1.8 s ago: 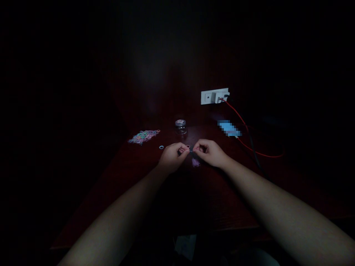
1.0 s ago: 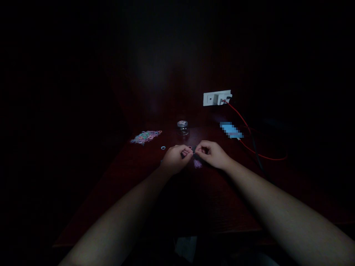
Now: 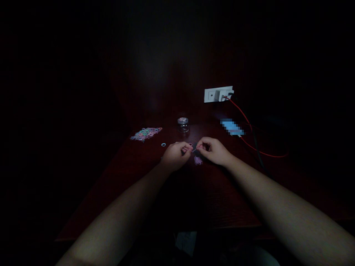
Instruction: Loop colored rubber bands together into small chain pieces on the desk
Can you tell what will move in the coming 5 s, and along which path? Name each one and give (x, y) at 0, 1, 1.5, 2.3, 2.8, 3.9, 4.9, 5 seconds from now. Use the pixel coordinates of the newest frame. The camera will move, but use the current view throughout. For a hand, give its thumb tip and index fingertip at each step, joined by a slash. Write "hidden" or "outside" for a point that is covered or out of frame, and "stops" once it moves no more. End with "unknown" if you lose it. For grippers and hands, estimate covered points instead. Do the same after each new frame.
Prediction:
purple rubber band chain piece: (194, 150) (195, 151) (195, 151) (196, 150) (197, 150) (194, 154) (194, 158) (194, 159)
left hand: (190, 151)/(193, 150) (193, 155)/(194, 156) (191, 151)/(191, 152) (195, 152)/(196, 149) (194, 154)/(197, 150) (191, 154)/(195, 150) (189, 159)/(192, 158) (190, 160)/(193, 159)
right hand: (198, 150)/(198, 150) (198, 151)/(197, 152) (200, 155)/(199, 155) (200, 155)/(200, 155) (201, 153)/(201, 153) (202, 154)/(200, 156) stops

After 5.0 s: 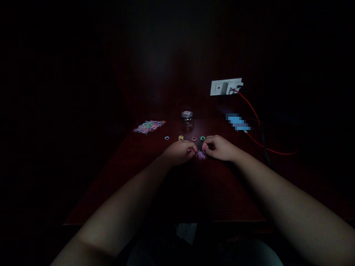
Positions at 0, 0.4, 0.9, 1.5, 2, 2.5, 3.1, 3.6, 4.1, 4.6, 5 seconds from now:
left hand: (194, 153)/(197, 153) (196, 155)/(198, 152) (197, 154)/(196, 154) (196, 150)/(195, 151) (198, 151)/(195, 154) (193, 152)/(193, 153) (194, 151)/(196, 152) (154, 136)/(156, 136) (149, 138)/(148, 135) stops
right hand: (206, 150)/(204, 152) (204, 151)/(203, 153) (204, 145)/(203, 148) (204, 144)/(202, 148) (204, 145)/(203, 149) (207, 151)/(203, 151) (206, 150)/(202, 151) (211, 143)/(204, 144) stops

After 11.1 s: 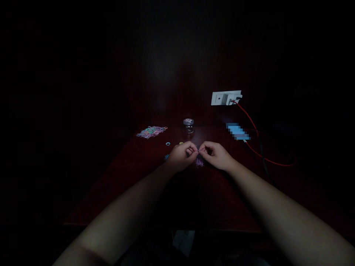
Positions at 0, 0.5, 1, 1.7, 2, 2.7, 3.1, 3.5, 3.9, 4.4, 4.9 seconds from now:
blue rubber band chain piece: (199, 152) (199, 151) (199, 152) (198, 152) (197, 153) (168, 149) (164, 153) (163, 152) (168, 154) hidden hidden
left hand: (197, 153)/(197, 153) (197, 153)/(200, 150) (196, 152)/(197, 151) (195, 153)/(196, 152) (194, 153)/(195, 153) (167, 150)/(167, 150) (162, 154)/(162, 154) (162, 152)/(162, 150) (166, 154)/(168, 153) (174, 154)/(169, 150) (167, 155)/(168, 153)

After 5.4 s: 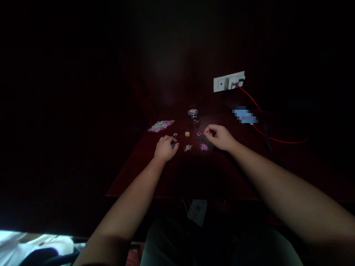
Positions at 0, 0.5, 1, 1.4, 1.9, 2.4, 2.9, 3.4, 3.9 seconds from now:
left hand: (178, 144)/(176, 143) (183, 149)/(184, 150) (186, 150)/(185, 150) (187, 152)/(185, 153) (186, 148)/(184, 150) (184, 151)/(184, 152) (177, 143)/(178, 145) (162, 138)/(160, 136) (161, 136)/(159, 133)

